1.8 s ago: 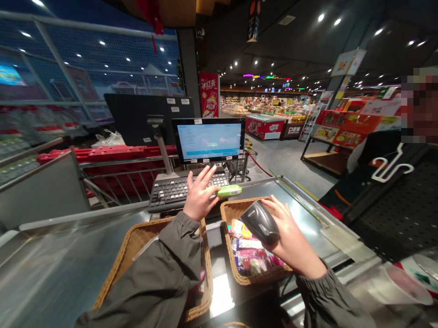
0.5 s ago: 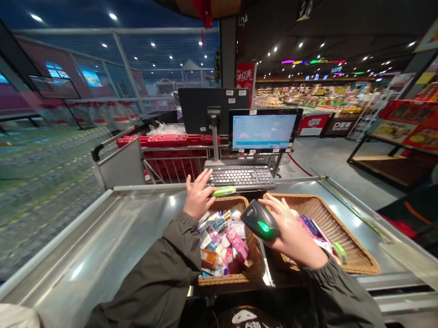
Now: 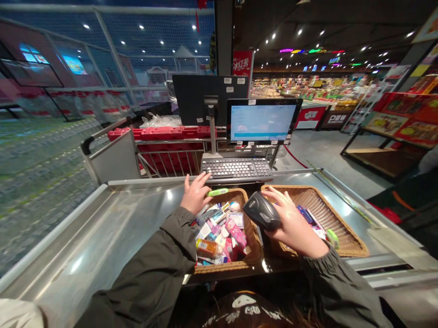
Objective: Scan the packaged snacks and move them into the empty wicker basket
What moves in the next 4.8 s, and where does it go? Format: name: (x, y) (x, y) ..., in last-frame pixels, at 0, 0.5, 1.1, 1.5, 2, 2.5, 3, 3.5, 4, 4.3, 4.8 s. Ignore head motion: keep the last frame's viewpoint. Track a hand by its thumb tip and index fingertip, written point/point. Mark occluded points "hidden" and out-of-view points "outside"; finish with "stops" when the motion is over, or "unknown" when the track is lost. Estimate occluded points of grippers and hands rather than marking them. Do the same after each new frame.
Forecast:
black barcode scanner: (262, 211) (251, 211) (266, 209) (331, 202) (349, 195) (348, 193) (349, 194) (335, 200) (321, 204) (313, 205) (297, 206)
green oval candy case: (218, 192) (210, 206) (219, 203) stops
pink candy tube: hidden hidden hidden (286, 205) (299, 208) (298, 203) (307, 174) (298, 168) (286, 170) (278, 171) (266, 174)
left hand: (211, 195)/(211, 194) (210, 211)/(208, 208) (227, 213)/(224, 210) (283, 214)/(278, 207) (303, 217)/(295, 206) (296, 206)/(294, 203) (297, 177)/(298, 172) (288, 173)/(287, 167) (277, 176)/(276, 169) (269, 177)/(269, 170) (257, 180)/(257, 173)
right hand: (267, 225)/(259, 208) (259, 225)/(250, 207) (271, 223)/(263, 205) (331, 213)/(327, 195) (350, 205)/(346, 190) (347, 203)/(345, 187) (349, 203)/(343, 189) (337, 207)/(329, 192) (326, 212)/(317, 195) (317, 214)/(308, 197) (301, 216)/(293, 200)

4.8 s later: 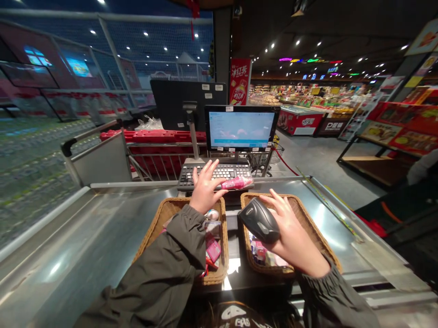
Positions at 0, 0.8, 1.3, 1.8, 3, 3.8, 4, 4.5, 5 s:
black barcode scanner: (259, 220) (247, 225) (243, 224) (265, 218) (307, 208) (304, 208) (298, 209) (281, 214) (259, 218)
pink candy tube: (235, 184) (206, 209) (207, 231) (216, 226) stops
small pale yellow snack packet: hidden hidden hidden hidden hidden (263, 193) (259, 189) (248, 190) (231, 189)
left hand: (226, 190)/(226, 183) (196, 214)/(198, 207) (199, 235)/(201, 228) (210, 222)/(213, 210) (261, 221)/(261, 218) (264, 194)/(263, 192) (260, 189)/(258, 189) (245, 191)/(244, 190) (224, 194)/(224, 191)
right hand: (262, 232)/(255, 214) (251, 237)/(244, 219) (248, 238)/(240, 220) (267, 231)/(262, 213) (305, 219)/(303, 205) (304, 219)/(301, 203) (299, 220)/(294, 203) (284, 225)/(278, 207) (262, 229)/(255, 210)

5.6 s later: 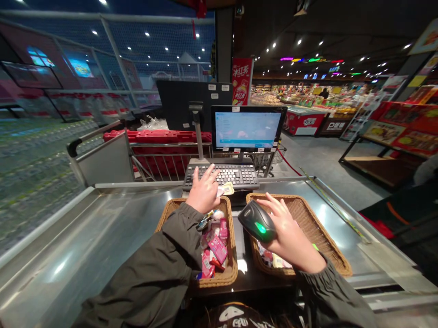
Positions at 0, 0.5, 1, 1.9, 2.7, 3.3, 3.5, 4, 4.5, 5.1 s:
black barcode scanner: (257, 222) (256, 223) (247, 225) (242, 231) (321, 224) (326, 220) (327, 217) (307, 210) (282, 209) (267, 215)
small pale yellow snack packet: (225, 190) (219, 196) (197, 227) (200, 224) (200, 224) (200, 224) (200, 224) hidden hidden hidden
long white and blue snack pack: hidden hidden hidden hidden hidden (289, 223) (289, 220) (269, 174) (251, 172) (239, 173)
left hand: (219, 193)/(219, 191) (213, 201)/(211, 198) (187, 239)/(189, 230) (199, 267)/(203, 262) (271, 241)/(273, 231) (278, 233)/(281, 230) (278, 215)/(278, 215) (256, 176)/(258, 177) (237, 174)/(239, 176) (224, 177)/(226, 178)
right hand: (263, 234)/(254, 215) (262, 235)/(254, 216) (254, 238)/(243, 221) (249, 246)/(239, 224) (324, 238)/(318, 220) (325, 232)/(321, 216) (327, 228)/(323, 213) (309, 222)/(304, 204) (284, 220)/(278, 202) (271, 227)/(265, 208)

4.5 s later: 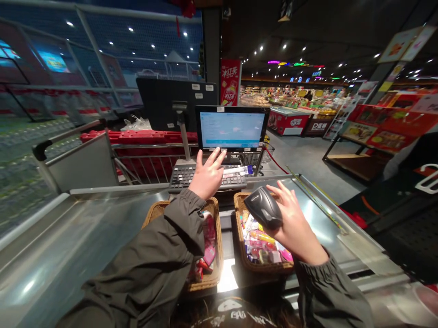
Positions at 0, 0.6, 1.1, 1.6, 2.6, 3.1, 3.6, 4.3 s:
black barcode scanner: (264, 208) (249, 215) (245, 218) (233, 224) (221, 229) (270, 220) (305, 222) (307, 210)
long white and blue snack pack: (235, 172) (224, 174) (219, 178) (197, 203) (183, 230) stops
yellow candy stick: (258, 237) (258, 237) (258, 237) (258, 237) (258, 237) (258, 237) (258, 237) (267, 237)
left hand: (221, 175)/(223, 177) (207, 178)/(210, 179) (203, 182)/(205, 184) (182, 210)/(185, 209) (169, 250)/(171, 240) (221, 242)/(220, 232) (254, 235)/(257, 228) (263, 236)/(268, 233)
right hand: (266, 219)/(260, 201) (253, 226)/(247, 208) (248, 229)/(242, 209) (238, 237)/(231, 219) (225, 244)/(217, 222) (269, 235)/(268, 215) (305, 236)/(302, 217) (306, 222)/(304, 208)

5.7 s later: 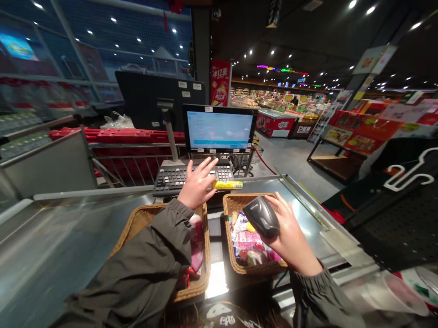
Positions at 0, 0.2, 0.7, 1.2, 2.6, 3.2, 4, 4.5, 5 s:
black barcode scanner: (261, 218) (250, 219) (238, 219) (237, 220) (229, 225) (291, 223) (309, 216) (311, 211) (291, 214)
yellow candy stick: (228, 185) (218, 186) (207, 188) (205, 188) (176, 227) stops
flat white packet with red edge: hidden hidden hidden hidden hidden hidden hidden (273, 197) (250, 179)
left hand: (215, 188)/(215, 186) (204, 189)/(205, 187) (191, 192)/(193, 190) (190, 192)/(191, 190) (164, 236)/(164, 231) (244, 240)/(245, 233) (273, 241)/(273, 239) (263, 194)/(260, 199) (237, 178)/(235, 184)
right hand: (264, 228)/(258, 210) (255, 231)/(247, 212) (242, 232)/(236, 212) (242, 233)/(235, 212) (232, 240)/(228, 219) (290, 237)/(289, 218) (306, 228)/(307, 210) (306, 221)/(310, 206) (290, 225)/(289, 207)

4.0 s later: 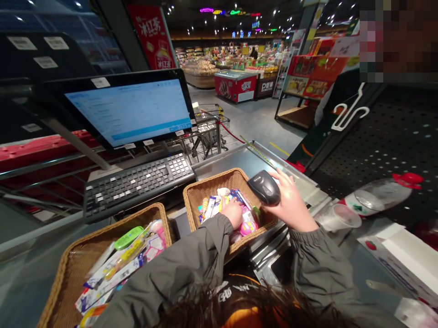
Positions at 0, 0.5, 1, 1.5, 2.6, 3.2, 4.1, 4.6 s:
black barcode scanner: (264, 189) (263, 185) (242, 197) (203, 216) (163, 233) (161, 236) (155, 244) (230, 214)
flat white packet with red edge: hidden (224, 181) (190, 171) (161, 186) (137, 207) (129, 214) (92, 270) (95, 264)
left hand: (242, 217)/(243, 215) (216, 180)/(214, 186) (175, 174)/(177, 181) (143, 191)/(146, 198) (119, 213)/(122, 222) (112, 220)/(117, 227) (90, 264)/(91, 259) (199, 239)/(200, 230)
right hand: (263, 202)/(261, 183) (259, 197)/(262, 180) (242, 210)/(238, 190) (208, 229)/(199, 207) (170, 248)/(158, 226) (168, 251)/(157, 231) (162, 261)/(151, 239) (231, 230)/(227, 207)

